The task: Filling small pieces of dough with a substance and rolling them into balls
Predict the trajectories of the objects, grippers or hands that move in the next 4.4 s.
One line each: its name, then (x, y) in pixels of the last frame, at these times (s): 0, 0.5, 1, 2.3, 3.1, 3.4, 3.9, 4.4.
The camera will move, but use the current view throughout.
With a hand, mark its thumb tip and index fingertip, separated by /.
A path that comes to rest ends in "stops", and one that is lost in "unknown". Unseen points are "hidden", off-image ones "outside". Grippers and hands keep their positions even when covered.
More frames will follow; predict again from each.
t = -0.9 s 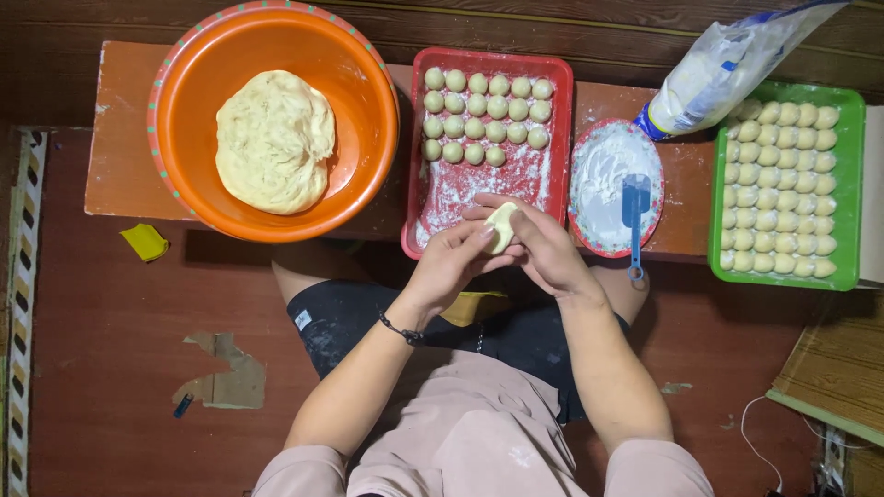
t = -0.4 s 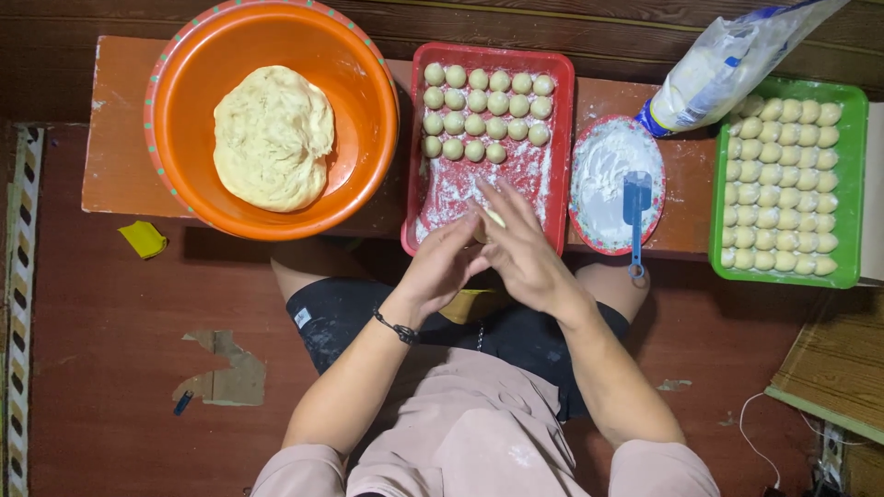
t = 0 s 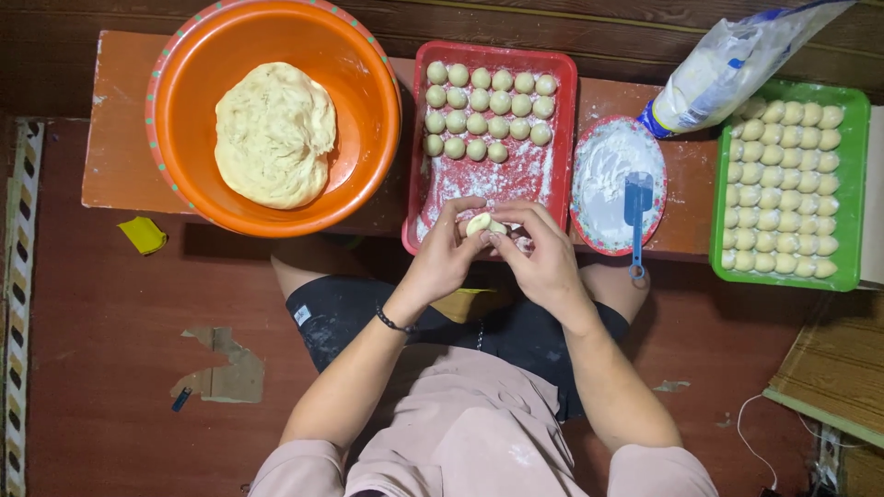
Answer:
small piece of dough: (482, 225) (486, 222) (495, 233) (505, 179) (509, 175) (516, 186) (507, 195) (506, 198)
left hand: (486, 235)/(485, 207) (489, 238)/(480, 212) (490, 240)/(492, 227) (495, 186)/(481, 176) (509, 196)/(492, 185) (498, 203)/(498, 179) (495, 192)/(500, 182) (488, 191)/(500, 192)
right hand: (491, 238)/(491, 216) (496, 240)/(499, 214) (504, 234)/(503, 214) (521, 188)/(534, 177) (513, 191)/(526, 179) (526, 192)/(535, 186) (513, 207)/(517, 185) (513, 213)/(522, 191)

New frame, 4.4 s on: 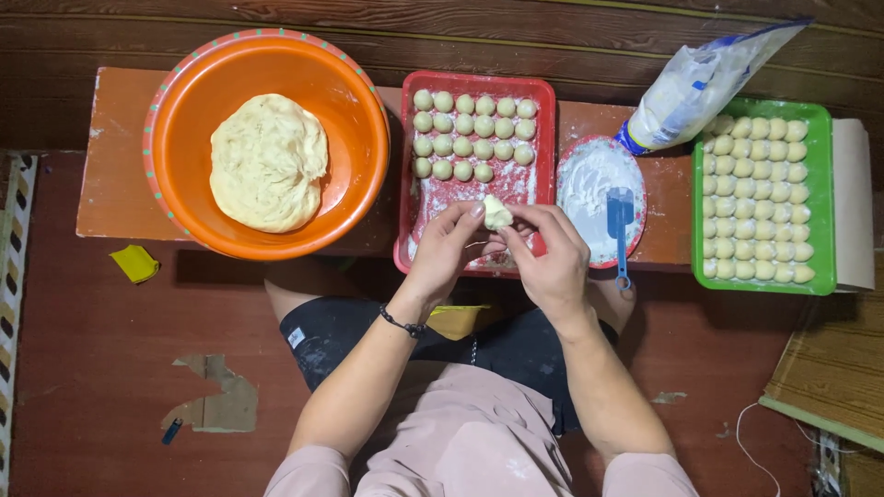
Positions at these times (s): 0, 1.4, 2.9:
small piece of dough: (496, 213) (493, 224) (515, 224)
left hand: (479, 207)/(491, 208) (493, 218)/(512, 223) (528, 227)/(535, 230)
right hand: (502, 227)/(509, 206) (498, 249)/(500, 212) (515, 249)/(514, 206)

